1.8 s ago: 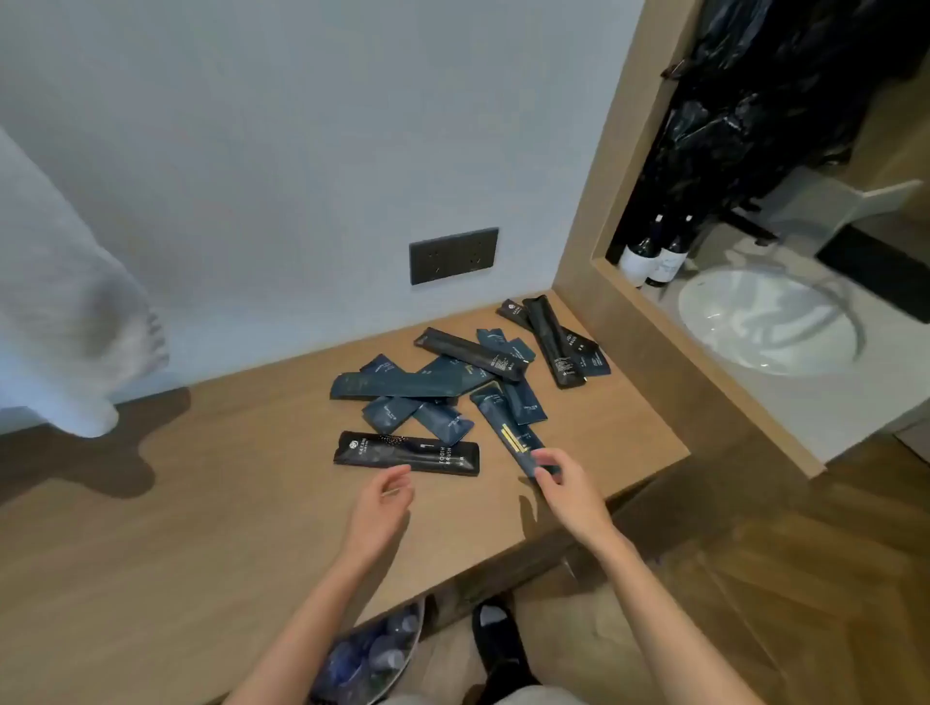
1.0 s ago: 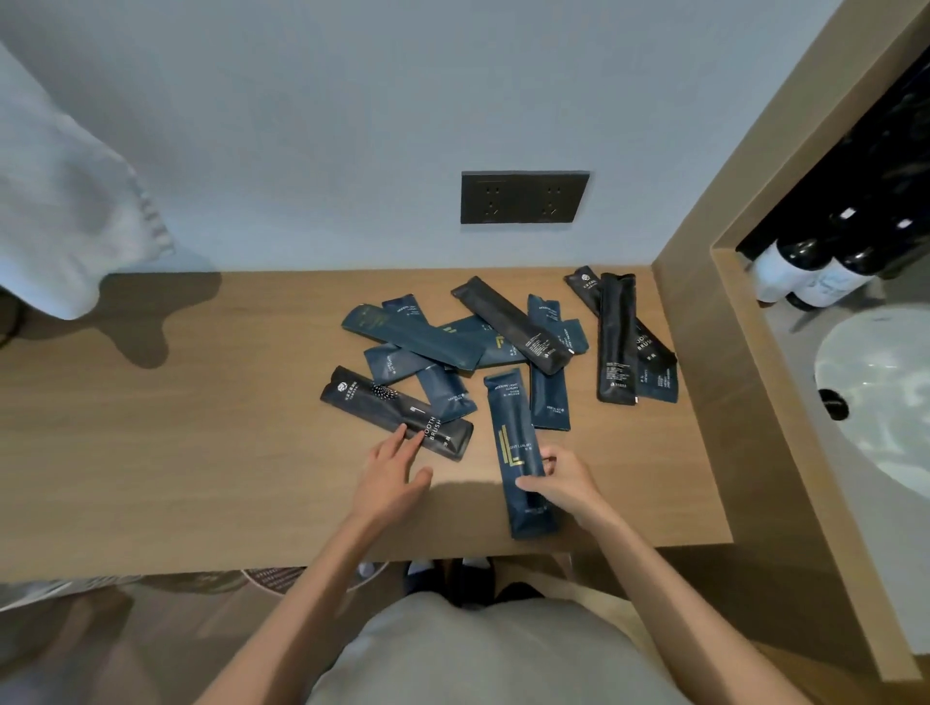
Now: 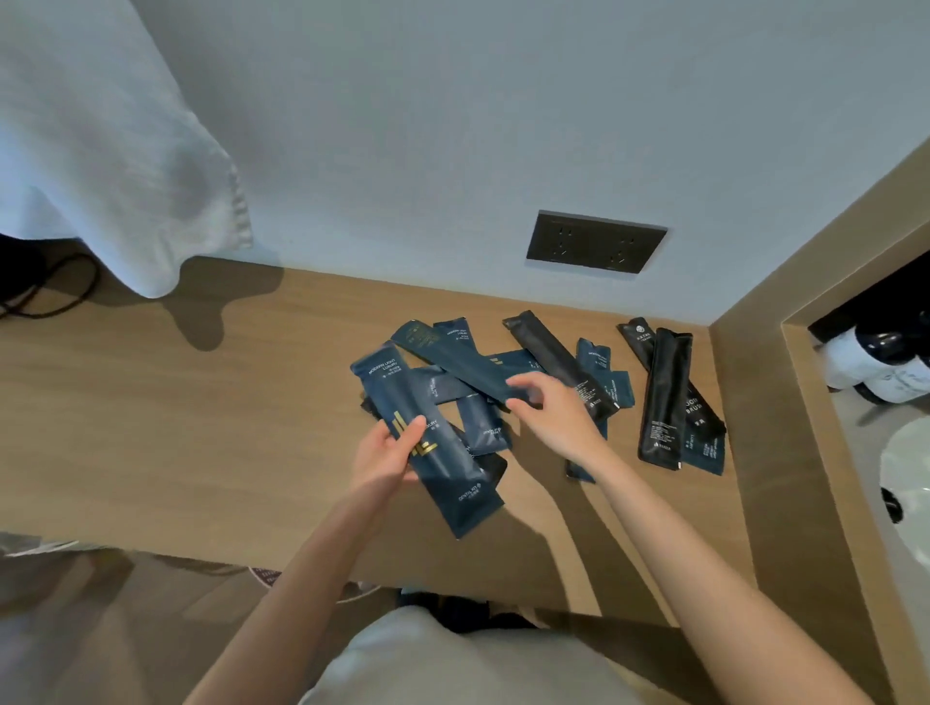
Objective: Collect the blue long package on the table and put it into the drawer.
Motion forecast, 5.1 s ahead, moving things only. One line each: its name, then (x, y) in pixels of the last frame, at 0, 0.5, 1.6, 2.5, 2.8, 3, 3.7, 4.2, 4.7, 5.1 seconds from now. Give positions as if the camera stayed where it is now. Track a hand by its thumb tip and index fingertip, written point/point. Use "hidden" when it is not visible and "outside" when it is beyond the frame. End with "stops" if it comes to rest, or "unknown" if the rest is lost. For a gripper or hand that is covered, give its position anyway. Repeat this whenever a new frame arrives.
long blue packet: (427, 440) (371, 422) (417, 400) outside outside outside outside outside outside outside
long blue packet: (459, 362) (447, 355) (595, 246) outside outside outside outside outside outside outside
long blue packet: (462, 379) (462, 379) (547, 328) outside outside outside outside outside outside outside
left hand: (425, 420)/(426, 418) (364, 399)/(369, 395) (419, 381)/(424, 368) outside outside outside outside outside outside outside
right hand: (510, 401)/(506, 383) (466, 399)/(476, 349) (532, 298)/(576, 253) outside outside outside outside outside outside outside

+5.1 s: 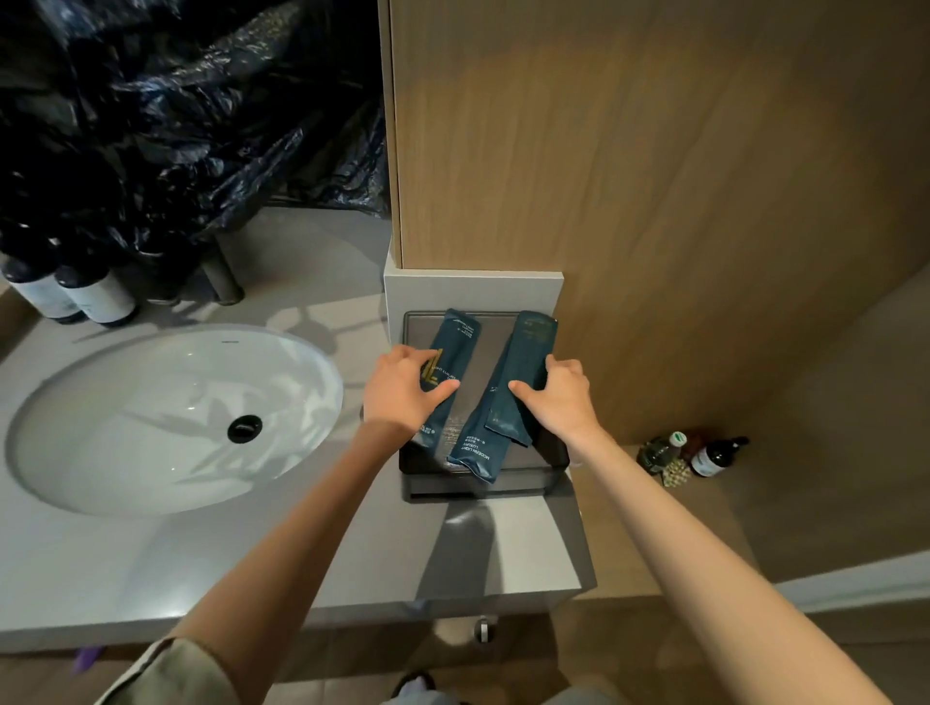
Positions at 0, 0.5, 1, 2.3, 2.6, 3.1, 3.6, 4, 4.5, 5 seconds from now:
long blue packet: (443, 374) (442, 381) (442, 381) (442, 381) (442, 381) (442, 381) (444, 371) (435, 372) (432, 431) (387, 499)
long blue packet: (522, 376) (534, 373) (534, 373) (534, 373) (534, 373) (534, 373) (551, 368) (568, 367) (573, 451) (522, 653)
dark gray box drawer: (480, 484) (480, 484) (485, 488) (499, 584) stops
left hand: (456, 380)/(436, 350) (429, 521)/(431, 513) (465, 490)/(463, 503) (454, 666)/(468, 693) (410, 634)/(384, 657) (437, 409)/(420, 384) (453, 415)/(410, 369) (424, 405)/(415, 401) (439, 484)/(431, 461) (365, 576)/(361, 549)
right hand: (510, 382)/(538, 371) (529, 469)/(512, 436) (526, 459)/(507, 431) (529, 461)/(508, 432) (525, 456)/(507, 430) (502, 405)/(499, 378) (520, 418)/(527, 408) (577, 404)/(577, 373) (596, 478)/(581, 452) (549, 631)/(554, 601)

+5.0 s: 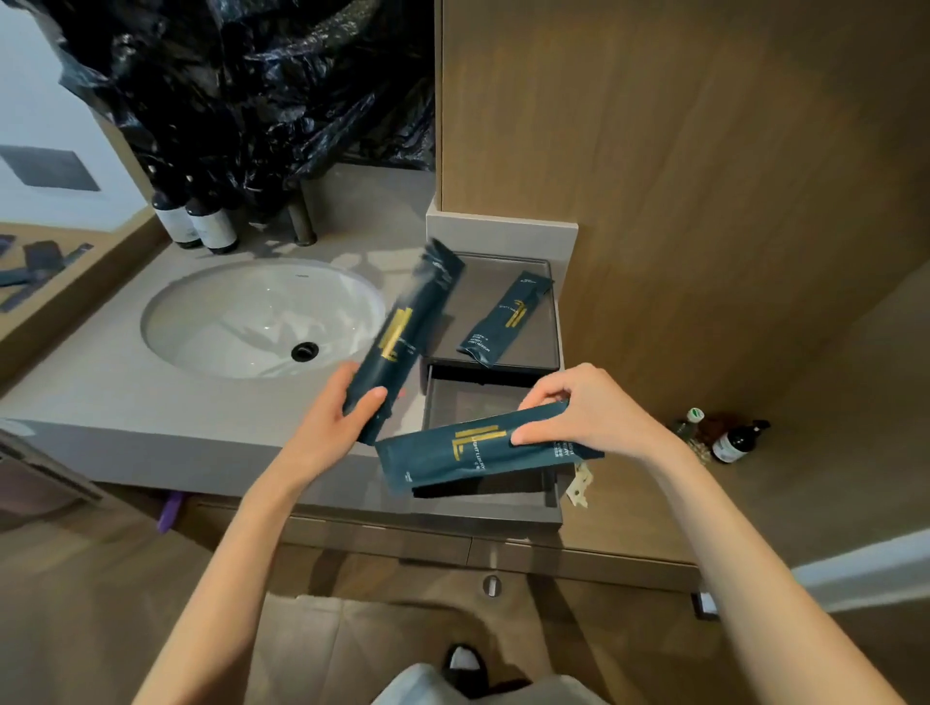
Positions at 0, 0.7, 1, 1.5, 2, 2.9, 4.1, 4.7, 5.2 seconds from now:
long blue packet: (404, 340) (388, 452) (385, 421) (360, 389) (369, 386) (503, 422) (483, 444) (480, 447) (473, 457)
long blue packet: (487, 446) (421, 454) (413, 437) (485, 453) (452, 437) (440, 438) stops
left hand: (382, 389)/(382, 377) (384, 488)/(384, 458) (375, 456)/(373, 433) (331, 421)/(331, 407) (339, 408)/(341, 398) (426, 412)/(445, 403) (426, 445)/(423, 405) (415, 402)/(409, 373) (512, 340)/(484, 305)
right hand: (509, 433)/(517, 421) (439, 386)/(487, 356) (416, 450)/(429, 437) (504, 453)/(505, 434) (461, 446)/(468, 421) (502, 400)/(511, 368) (465, 453)/(472, 399) (475, 421)/(470, 389) (522, 328)/(521, 298)

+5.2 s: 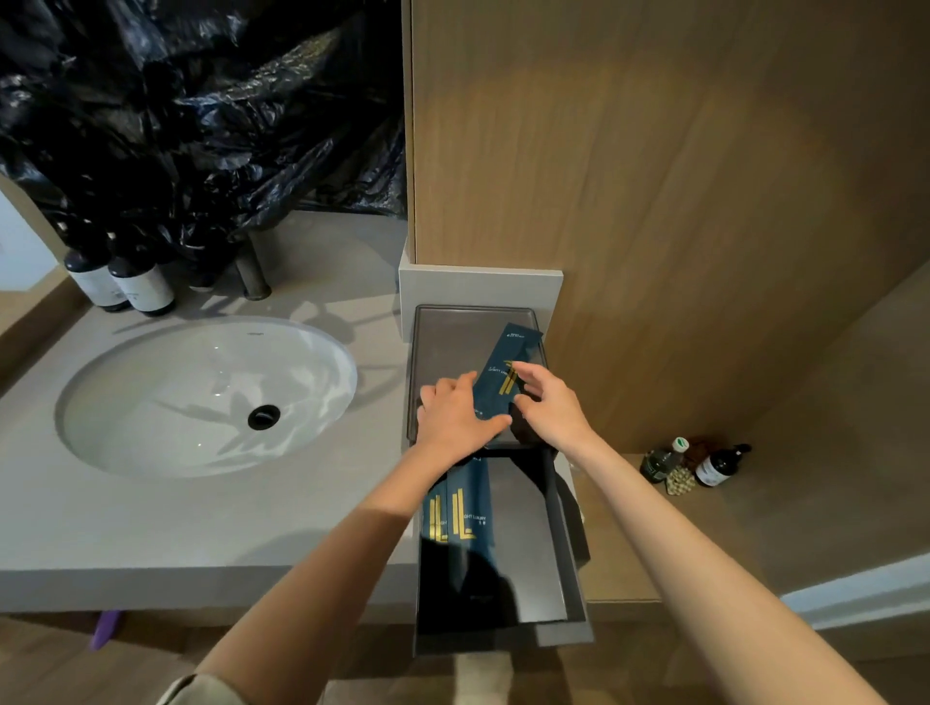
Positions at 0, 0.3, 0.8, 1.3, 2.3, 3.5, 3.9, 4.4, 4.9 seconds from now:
long blue packet: (501, 375) (498, 374) (489, 372) (499, 412) (471, 521) (506, 524) (494, 523) stops
left hand: (509, 414)/(472, 371) (501, 422)/(459, 372) (476, 425)/(467, 361) (436, 469)/(469, 386) (437, 487)/(440, 505) (490, 509)/(493, 512) (478, 505)/(475, 489) (512, 576)/(500, 474) (510, 563)/(503, 474)
right hand: (518, 398)/(513, 362) (525, 404)/(511, 369) (514, 402)/(498, 353) (499, 435)/(491, 384) (486, 522)/(485, 501) (556, 530)/(560, 482) stops

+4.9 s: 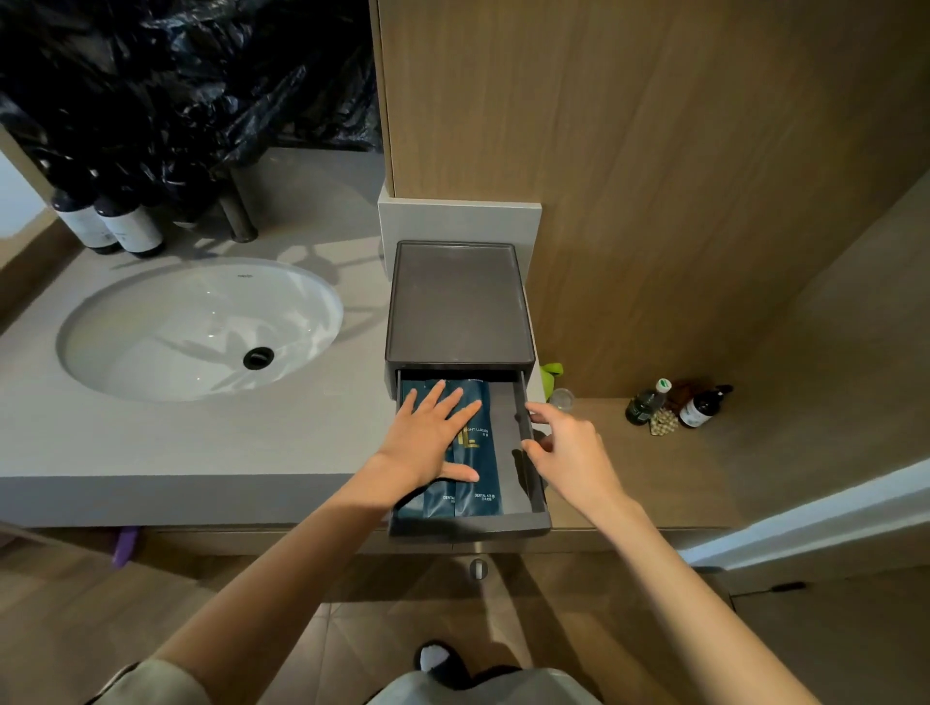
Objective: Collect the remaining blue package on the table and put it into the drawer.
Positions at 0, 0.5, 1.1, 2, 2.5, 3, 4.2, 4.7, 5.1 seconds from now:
long black packet: hidden outside outside outside outside outside (18, 287) stops
left hand: (481, 468)/(478, 393) (231, 421)/(235, 387) outside outside outside outside outside outside outside
right hand: (520, 438)/(523, 395) (377, 388)/(366, 363) outside outside outside outside outside outside outside

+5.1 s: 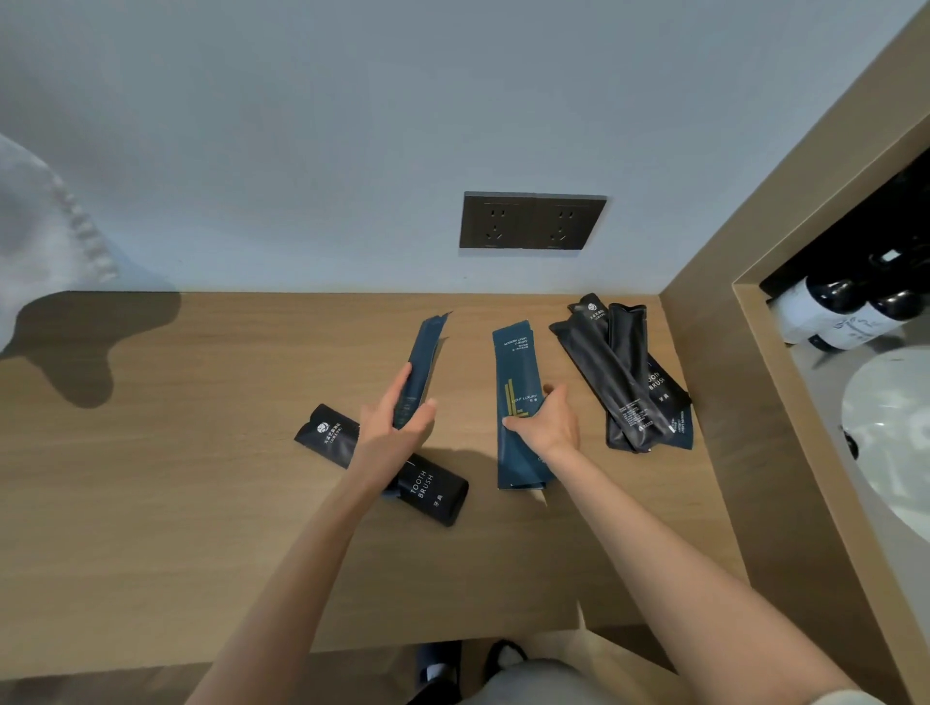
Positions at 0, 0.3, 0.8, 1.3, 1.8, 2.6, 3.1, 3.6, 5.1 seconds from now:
long blue packet: (416, 385) (429, 409) (593, 461) outside outside outside outside outside outside
long blue packet: (522, 403) (533, 412) (789, 497) outside outside outside outside outside outside
long blue packet: (513, 411) (516, 426) (728, 494) outside outside outside outside outside outside
left hand: (433, 399)/(413, 359) (456, 416)/(425, 382) (637, 488)/(601, 411) outside outside outside outside outside outside
right hand: (505, 419)/(544, 394) (516, 429)/(528, 416) (748, 511)/(752, 481) outside outside outside outside outside outside

